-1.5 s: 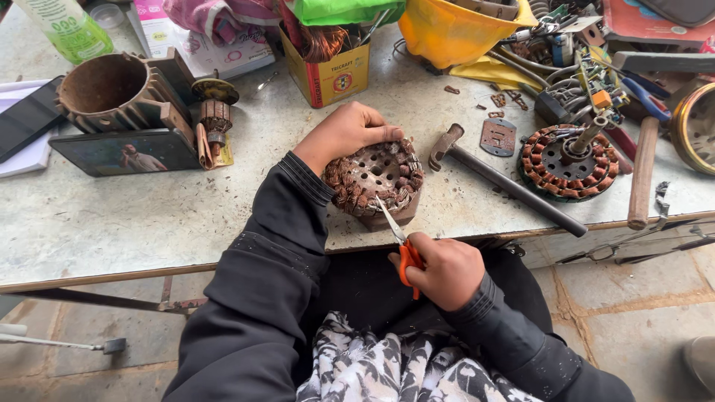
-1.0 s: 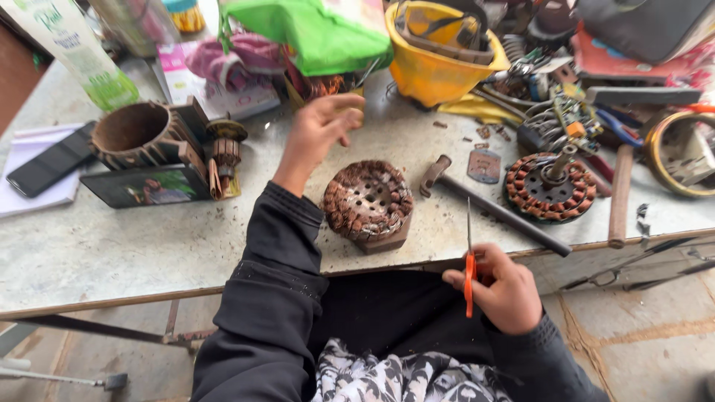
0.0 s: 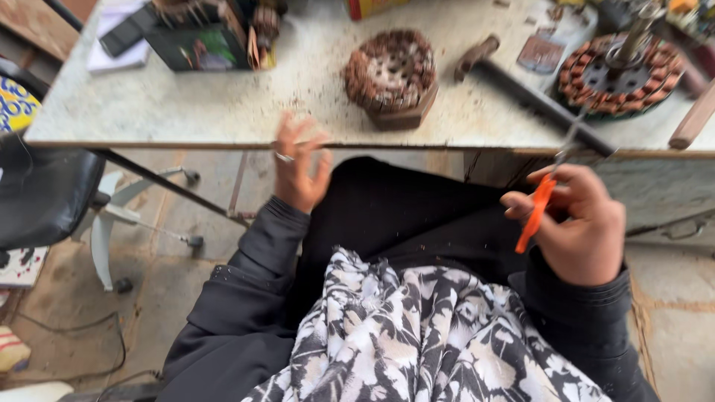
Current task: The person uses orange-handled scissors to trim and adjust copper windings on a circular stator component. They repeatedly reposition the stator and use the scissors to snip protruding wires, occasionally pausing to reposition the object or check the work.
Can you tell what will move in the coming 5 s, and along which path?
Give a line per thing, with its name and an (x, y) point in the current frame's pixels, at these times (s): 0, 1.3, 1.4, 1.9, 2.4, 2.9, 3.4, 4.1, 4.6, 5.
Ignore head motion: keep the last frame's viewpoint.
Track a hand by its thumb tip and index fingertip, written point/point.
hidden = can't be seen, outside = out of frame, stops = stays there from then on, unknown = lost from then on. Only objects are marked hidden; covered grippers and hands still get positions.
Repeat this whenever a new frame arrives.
orange-handled scissors: (549, 184) (579, 222) (585, 215) (567, 201) (565, 193) (513, 172) (430, 182) (454, 159) stops
left hand: (327, 152)/(325, 134) (383, 170)/(382, 164) (397, 176)/(401, 181) (377, 229)/(388, 215) (367, 226)/(370, 222) (329, 43)/outside (432, 169)/(439, 121) (405, 103)/(378, 41) (403, 97)/(358, 23) (368, 82)/(339, 9)
right hand: (512, 199)/(540, 179) (527, 230)/(560, 218) (534, 224)/(565, 211) (523, 213)/(552, 200) (523, 209)/(551, 188) (482, 194)/(506, 171) (430, 194)/(434, 167) (450, 182)/(457, 151) (448, 179)/(455, 152) (445, 183)/(452, 155)

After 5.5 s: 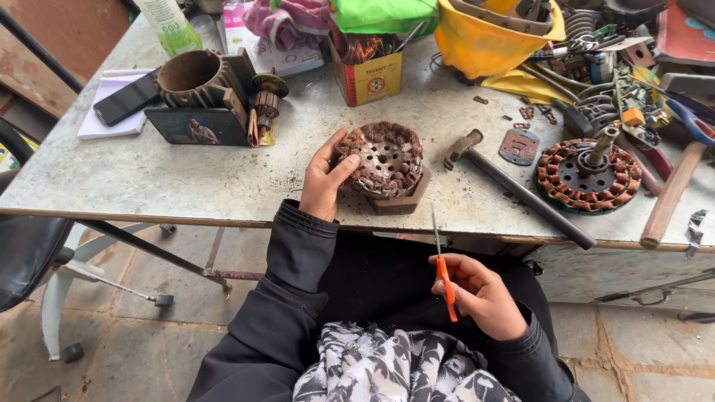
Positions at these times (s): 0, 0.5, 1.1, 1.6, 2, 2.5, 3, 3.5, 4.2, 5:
orange-handled scissors: (440, 261) (433, 262) (434, 266) (441, 265) (443, 265) (452, 258) (456, 256) (454, 267) (433, 270) (431, 251)
rusty stator with frayed copper windings: (380, 160) (379, 151) (380, 159) (379, 159) (386, 158) (393, 161) (395, 166) (392, 178) stops
left hand: (355, 160)/(348, 130) (351, 164)/(336, 119) (355, 157)/(348, 130) (353, 158)/(334, 130) (357, 149)/(349, 125) (398, 152)/(375, 103) (415, 197)/(413, 115) (399, 195)/(398, 117) (367, 146)/(381, 134) (370, 150)/(381, 135)
right hand: (443, 282)/(434, 259) (432, 285)/(428, 261) (429, 289)/(426, 266) (439, 287)/(435, 262) (442, 288)/(437, 262) (449, 281)/(447, 257) (455, 278)/(451, 254) (467, 288)/(436, 275) (438, 280)/(426, 286) (446, 258)/(421, 268)

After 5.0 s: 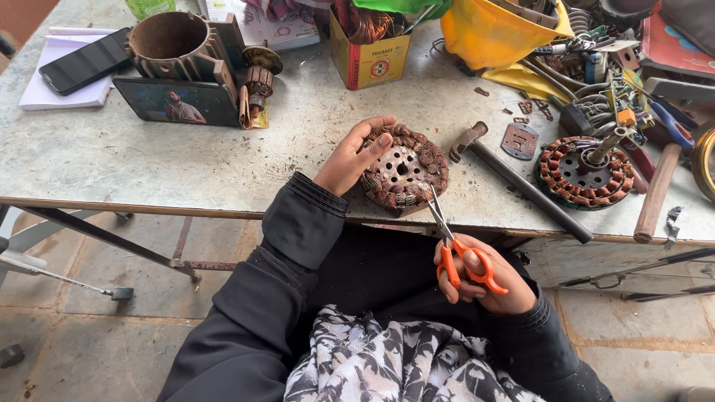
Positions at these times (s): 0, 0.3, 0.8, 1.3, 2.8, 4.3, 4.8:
orange-handled scissors: (452, 243) (440, 255) (451, 251) (425, 225) (444, 252) (417, 258) (438, 258)
left hand: (388, 137)/(393, 122) (387, 138)/(393, 121) (382, 154)/(362, 113) (435, 229)/(440, 217) (426, 131)/(411, 133) (416, 134)/(404, 130) (415, 137)/(404, 131)
right hand: (471, 251)/(439, 260) (432, 279)/(438, 262) (438, 278)/(453, 239) (483, 280)/(494, 245) (437, 277)/(446, 260) (404, 281)/(408, 240) (435, 279)/(423, 267)

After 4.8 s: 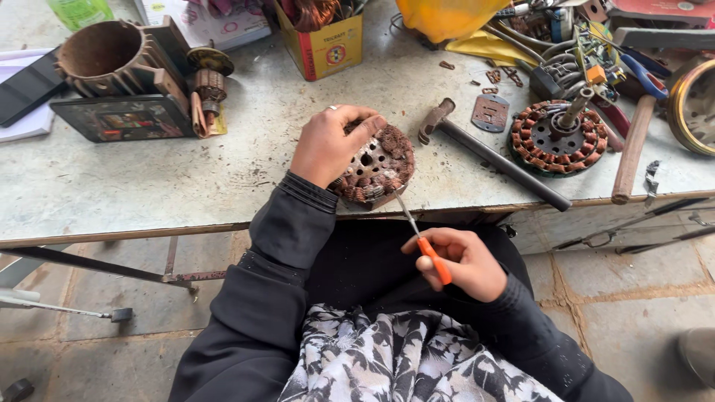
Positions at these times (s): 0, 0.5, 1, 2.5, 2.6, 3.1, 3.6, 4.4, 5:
orange-handled scissors: (422, 241) (432, 223) (420, 226) (434, 248) (428, 245) (411, 252) (441, 269) (440, 263) (427, 244)
rusty stator with frayed copper windings: (370, 163) (372, 158) (372, 155) (368, 194) stops
left hand: (384, 122)/(373, 117) (385, 118)/(376, 114) (389, 118)/(377, 113) (441, 264)/(442, 248) (432, 259)/(436, 243) (421, 258)/(427, 238) (441, 274)/(457, 262) (442, 269)/(457, 255) (426, 263)/(442, 256)
right hand: (421, 263)/(410, 252) (436, 233)/(424, 237) (416, 249)/(407, 233) (429, 290)/(445, 231) (425, 298)/(442, 231) (435, 308)/(453, 225) (456, 401)/(400, 309) (430, 333)/(418, 331) (466, 260)/(438, 261)

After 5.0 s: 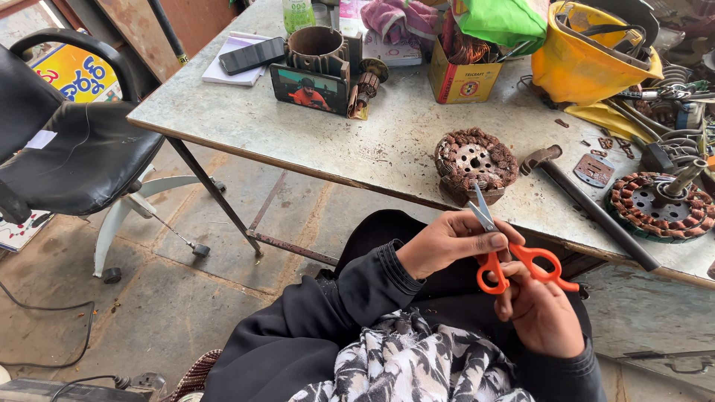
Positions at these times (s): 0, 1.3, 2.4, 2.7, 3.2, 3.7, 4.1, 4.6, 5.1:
orange-handled scissors: (499, 240) (511, 276) (502, 273) (501, 280) (505, 272) (520, 270) (509, 263) (500, 259) (493, 260)
left hand: (499, 241)/(513, 243) (492, 238)/(511, 215) (490, 240)/(508, 216) (488, 238)/(505, 214) (488, 236)/(507, 212) (508, 276)/(530, 224) (495, 244)/(507, 217) (493, 236)/(499, 223) (494, 235)/(496, 225)
right hand: (530, 274)/(501, 269) (494, 301)/(505, 259) (488, 292)/(503, 261) (480, 301)/(499, 261) (484, 294)/(501, 258) (500, 287)/(516, 258) (489, 285)/(504, 254) (480, 281)/(500, 247) (471, 281)/(500, 244)

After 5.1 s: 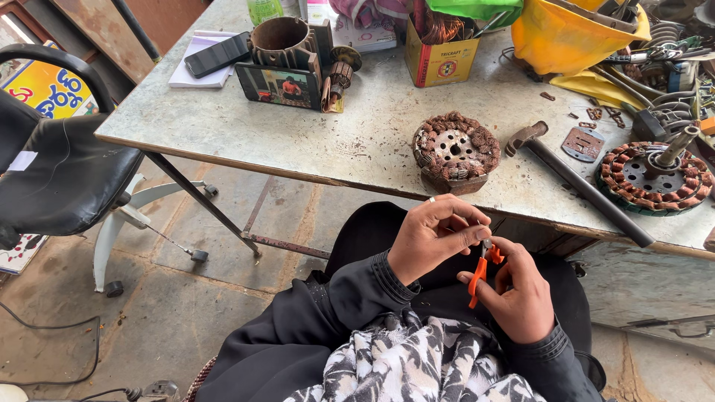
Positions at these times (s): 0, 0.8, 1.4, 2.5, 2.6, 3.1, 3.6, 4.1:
orange-handled scissors: (484, 258) (486, 277) (482, 284) (485, 309) (485, 307) (483, 270) (481, 256) (490, 260)
left hand: (483, 234)/(485, 222) (478, 230)/(492, 224) (472, 224)/(481, 228) (486, 270)/(492, 275) (487, 270)/(492, 273) (477, 230)/(484, 235) (473, 224)/(482, 223) (486, 227)/(498, 226)
right hand: (463, 279)/(491, 239) (482, 309)/(462, 265) (503, 322)/(456, 284) (491, 351)/(450, 306) (493, 349)/(450, 306) (515, 302)/(475, 269) (525, 274)/(490, 260) (512, 291)/(474, 261)

